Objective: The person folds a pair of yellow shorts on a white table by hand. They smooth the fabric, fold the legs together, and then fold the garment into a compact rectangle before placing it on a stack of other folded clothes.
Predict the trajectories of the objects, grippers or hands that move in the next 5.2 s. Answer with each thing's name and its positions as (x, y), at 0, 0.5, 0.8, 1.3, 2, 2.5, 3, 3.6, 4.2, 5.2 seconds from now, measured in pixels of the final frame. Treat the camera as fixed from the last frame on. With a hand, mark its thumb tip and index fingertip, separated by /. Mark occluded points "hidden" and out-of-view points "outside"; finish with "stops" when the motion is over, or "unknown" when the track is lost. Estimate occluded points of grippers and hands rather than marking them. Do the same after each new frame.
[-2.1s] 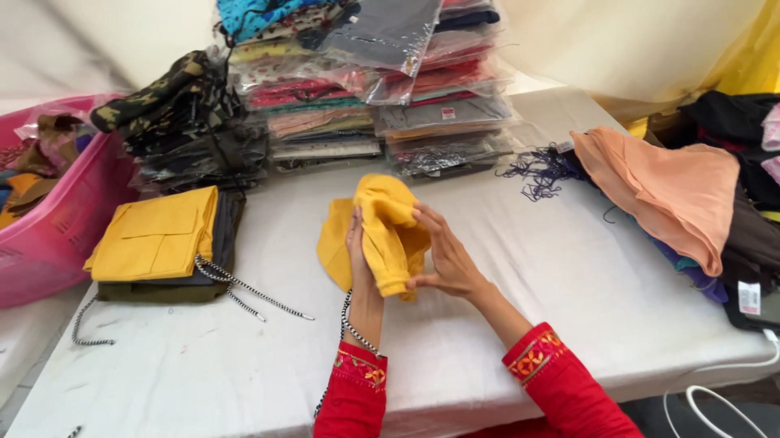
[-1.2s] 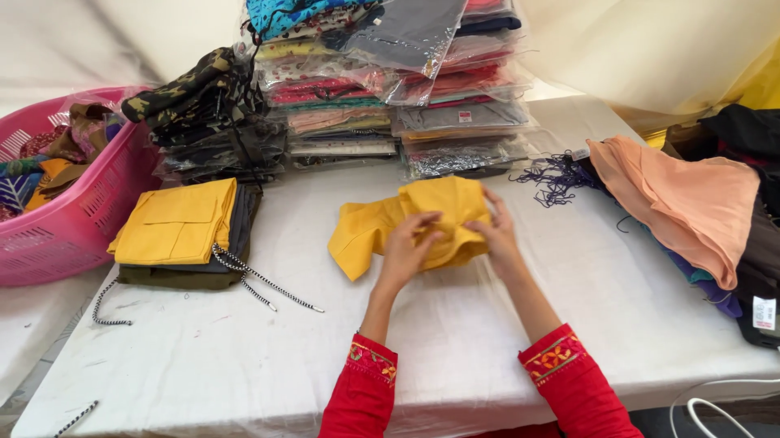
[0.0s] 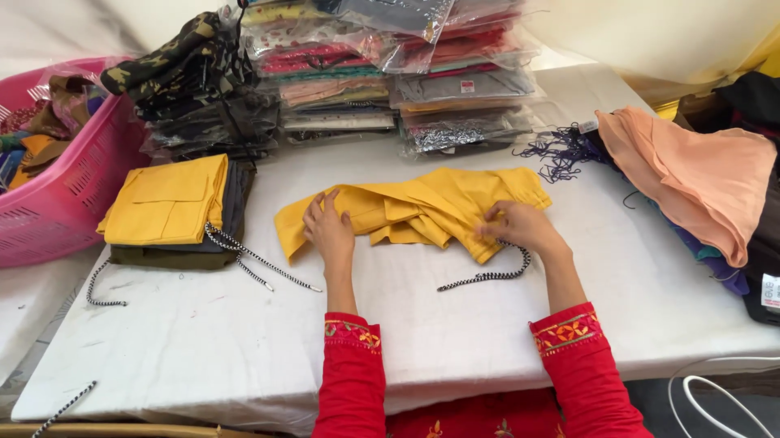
yellow cargo shorts: (420, 212) (435, 198) (455, 199) (466, 200) (456, 204) (457, 213) (444, 207) (452, 208) (448, 203) (471, 222)
left hand: (345, 213)/(336, 192) (335, 213)/(327, 199) (337, 204)/(305, 192) (416, 238)/(393, 189) (311, 203)/(292, 199) (352, 228)/(333, 210) (320, 198)/(292, 201) (293, 200)/(289, 196) (270, 200)/(272, 195) (333, 205)/(341, 215)
right hand: (485, 215)/(498, 212) (574, 165)/(575, 156) (552, 185)/(597, 169) (527, 211)/(581, 176) (565, 171)/(606, 167) (540, 207)/(539, 170) (521, 194)/(563, 160) (559, 183)/(615, 152) (595, 166)/(625, 152) (585, 168)/(632, 143)

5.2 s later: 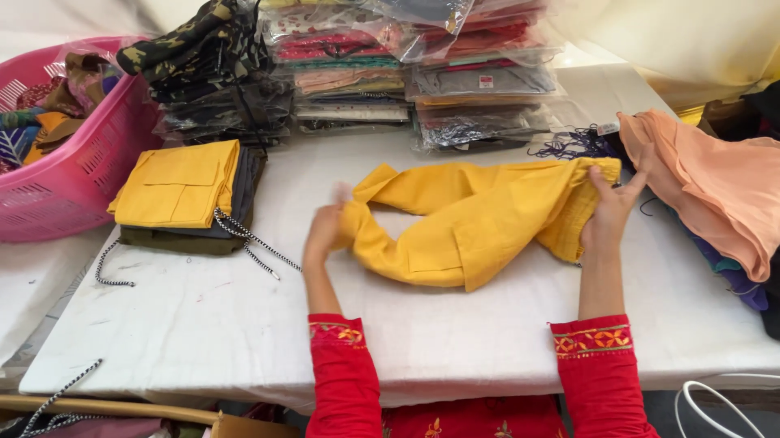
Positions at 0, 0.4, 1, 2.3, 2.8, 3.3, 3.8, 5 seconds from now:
yellow cargo shorts: (478, 221) (475, 183) (472, 220) (464, 215) (466, 227) (465, 238) (460, 233) (477, 237)
left hand: (340, 202)/(347, 212) (322, 139)/(324, 142) (317, 236)/(314, 244) (355, 187)/(352, 168) (315, 252)/(319, 249) (327, 282)/(316, 268) (313, 252)/(310, 254) (320, 252)/(319, 246)
right hand: (594, 169)/(643, 144) (597, 138)/(644, 105) (602, 217)/(607, 193) (601, 221)/(608, 184) (607, 227)/(595, 221) (588, 271)/(576, 246) (592, 250)/(595, 234) (629, 208)/(639, 192)

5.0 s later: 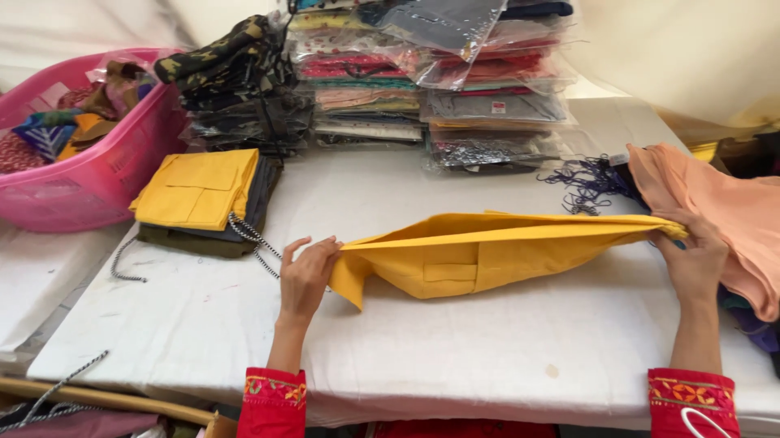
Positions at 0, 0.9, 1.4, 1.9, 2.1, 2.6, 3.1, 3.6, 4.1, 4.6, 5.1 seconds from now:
yellow cargo shorts: (490, 249) (560, 253) (480, 233) (483, 250) (481, 251) (482, 251) (490, 249) (502, 248) (505, 247) (522, 251) (527, 248)
left hand: (337, 250)/(337, 245) (329, 258)/(333, 247) (324, 264)/(330, 257) (296, 261)/(315, 253) (329, 248)/(315, 236) (336, 256)/(316, 240) (340, 249)/(318, 232) (358, 229)/(337, 213) (385, 250)/(358, 229) (476, 251)/(458, 226) (478, 274)/(471, 237)

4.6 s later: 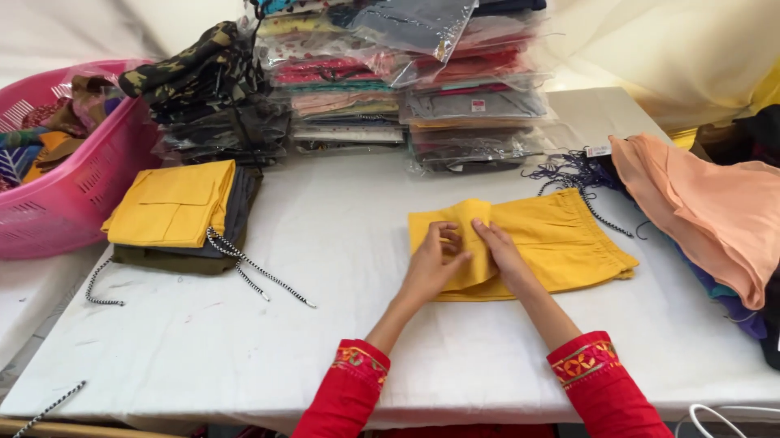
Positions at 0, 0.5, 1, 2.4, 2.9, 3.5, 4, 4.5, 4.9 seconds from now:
yellow cargo shorts: (518, 246) (523, 242) (520, 240) (491, 244) (489, 248) (495, 248) (489, 246) (467, 245) (421, 213)
left hand: (469, 251)/(450, 227) (474, 273)/(465, 235) (455, 255)/(423, 219) (421, 224)/(417, 214) (458, 247)/(458, 237) (463, 252)/(455, 230) (458, 243)/(445, 232) (438, 225)/(437, 226) (406, 197)/(399, 176)
right hand: (480, 222)/(470, 225) (491, 235)/(508, 203) (467, 243)/(470, 212) (511, 224)/(526, 191) (496, 234)/(498, 212) (482, 239)/(476, 217) (492, 229)/(501, 205) (485, 235)/(496, 210) (500, 220)/(507, 199)

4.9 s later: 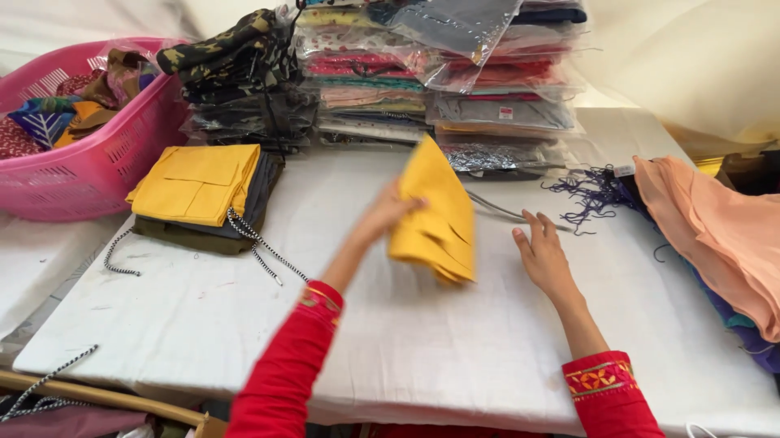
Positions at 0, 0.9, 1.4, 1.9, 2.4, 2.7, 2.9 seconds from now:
yellow cargo shorts: (435, 217) (220, 156) (212, 127) (197, 151) (185, 165) stops
left hand: (424, 199)/(417, 177) (216, 149)/(195, 136) (197, 133)/(180, 117) (182, 162)/(157, 158) (176, 178)/(107, 158) (230, 155)/(201, 134) (255, 180)/(238, 154)
right hand: (515, 231)/(523, 211) (496, 249)/(513, 220) (496, 255)/(512, 223) stops

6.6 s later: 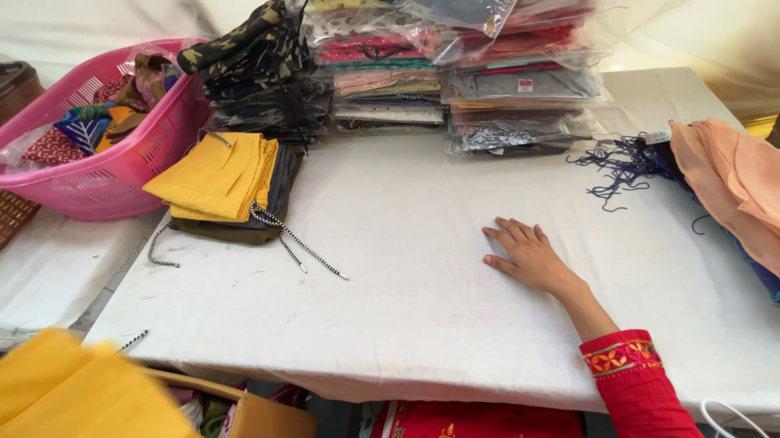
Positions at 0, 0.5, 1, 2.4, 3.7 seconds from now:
yellow cargo shorts: hidden (169, 240) (464, 251) (469, 246) (432, 226)
right hand: (486, 259)/(487, 228) (490, 252)/(489, 228) (584, 188)/(582, 183) (515, 234)/(510, 217) (620, 200)/(625, 202)

